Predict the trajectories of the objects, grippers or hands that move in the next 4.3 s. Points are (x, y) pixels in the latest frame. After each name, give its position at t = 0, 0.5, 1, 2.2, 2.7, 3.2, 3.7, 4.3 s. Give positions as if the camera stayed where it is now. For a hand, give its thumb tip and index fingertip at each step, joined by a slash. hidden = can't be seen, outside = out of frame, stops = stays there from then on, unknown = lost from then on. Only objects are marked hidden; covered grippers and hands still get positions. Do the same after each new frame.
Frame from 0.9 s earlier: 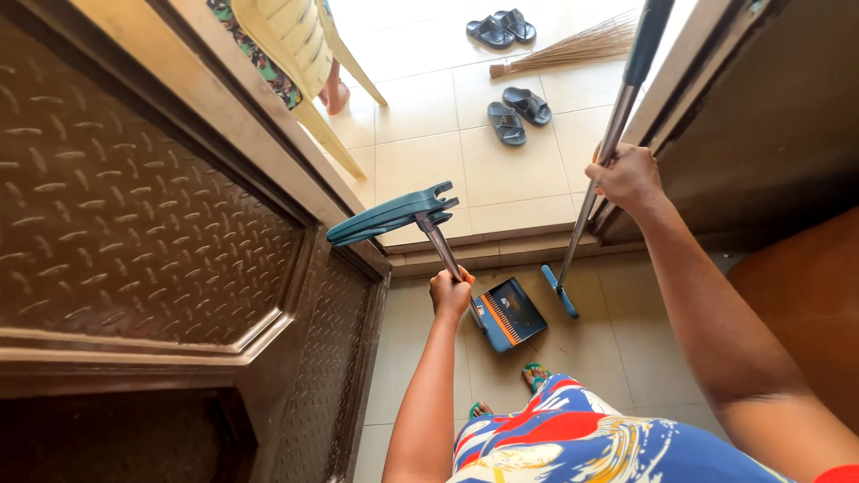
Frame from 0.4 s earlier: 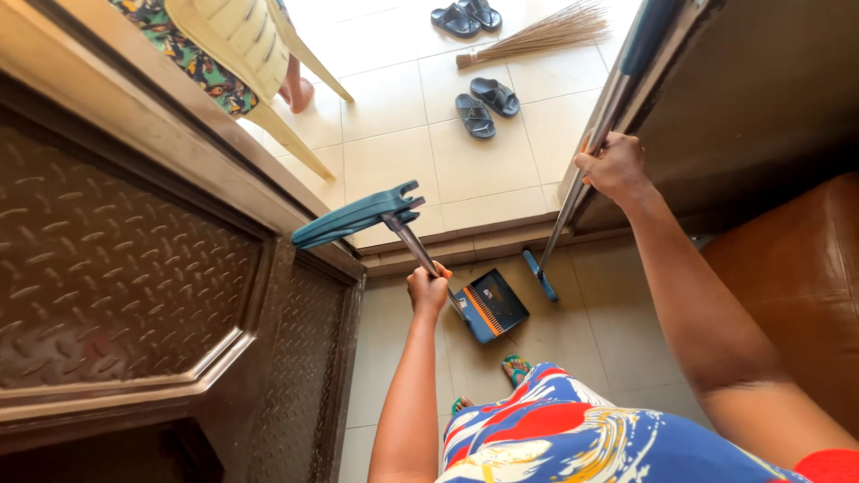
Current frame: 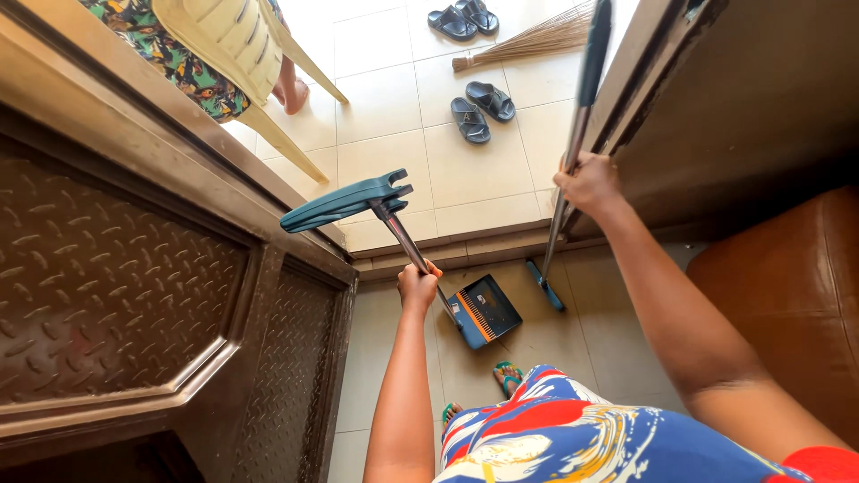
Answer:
teal long-handled dustpan: (413, 255) (417, 254) (416, 251) (411, 260) (409, 257) (413, 252) (451, 236) (547, 204)
teal broom with metal handle: (570, 161) (513, 172) (508, 173) (502, 188) (494, 182) (527, 184) (604, 175) (728, 162)
left hand: (429, 277)/(437, 274) (433, 277)/(440, 274) (433, 274)/(440, 272) (424, 281)/(432, 278) (422, 277)/(431, 274) (424, 274)/(434, 271) (457, 258)/(465, 255) (541, 226)/(549, 228)
right hand: (559, 178)/(561, 176) (504, 195)/(509, 197) (496, 193)/(500, 194) (491, 207)/(497, 204) (476, 209)/(483, 208) (506, 199)/(511, 201) (581, 189)/(584, 194) (696, 181)/(702, 182)

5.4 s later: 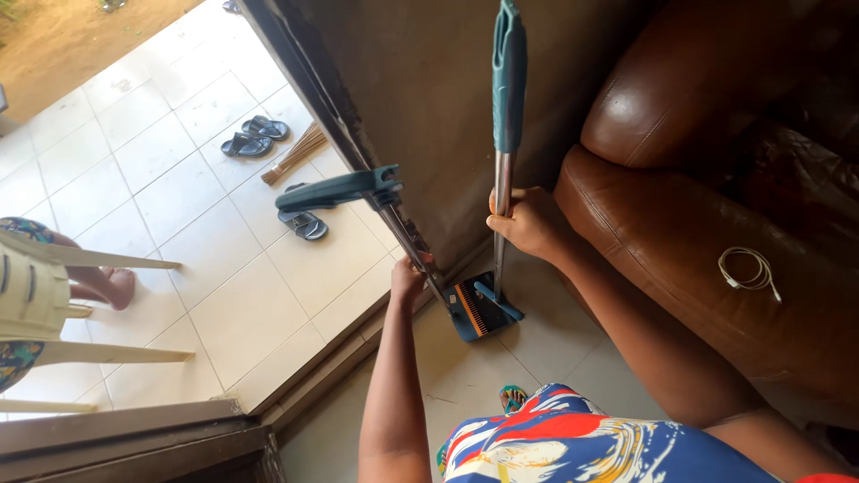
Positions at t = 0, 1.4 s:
teal long-handled dustpan: (415, 256) (375, 232)
teal broom with metal handle: (503, 190) (458, 242)
left hand: (428, 266)/(429, 258) (460, 293)/(457, 277)
right hand: (490, 220)/(499, 218) (433, 268)/(443, 263)

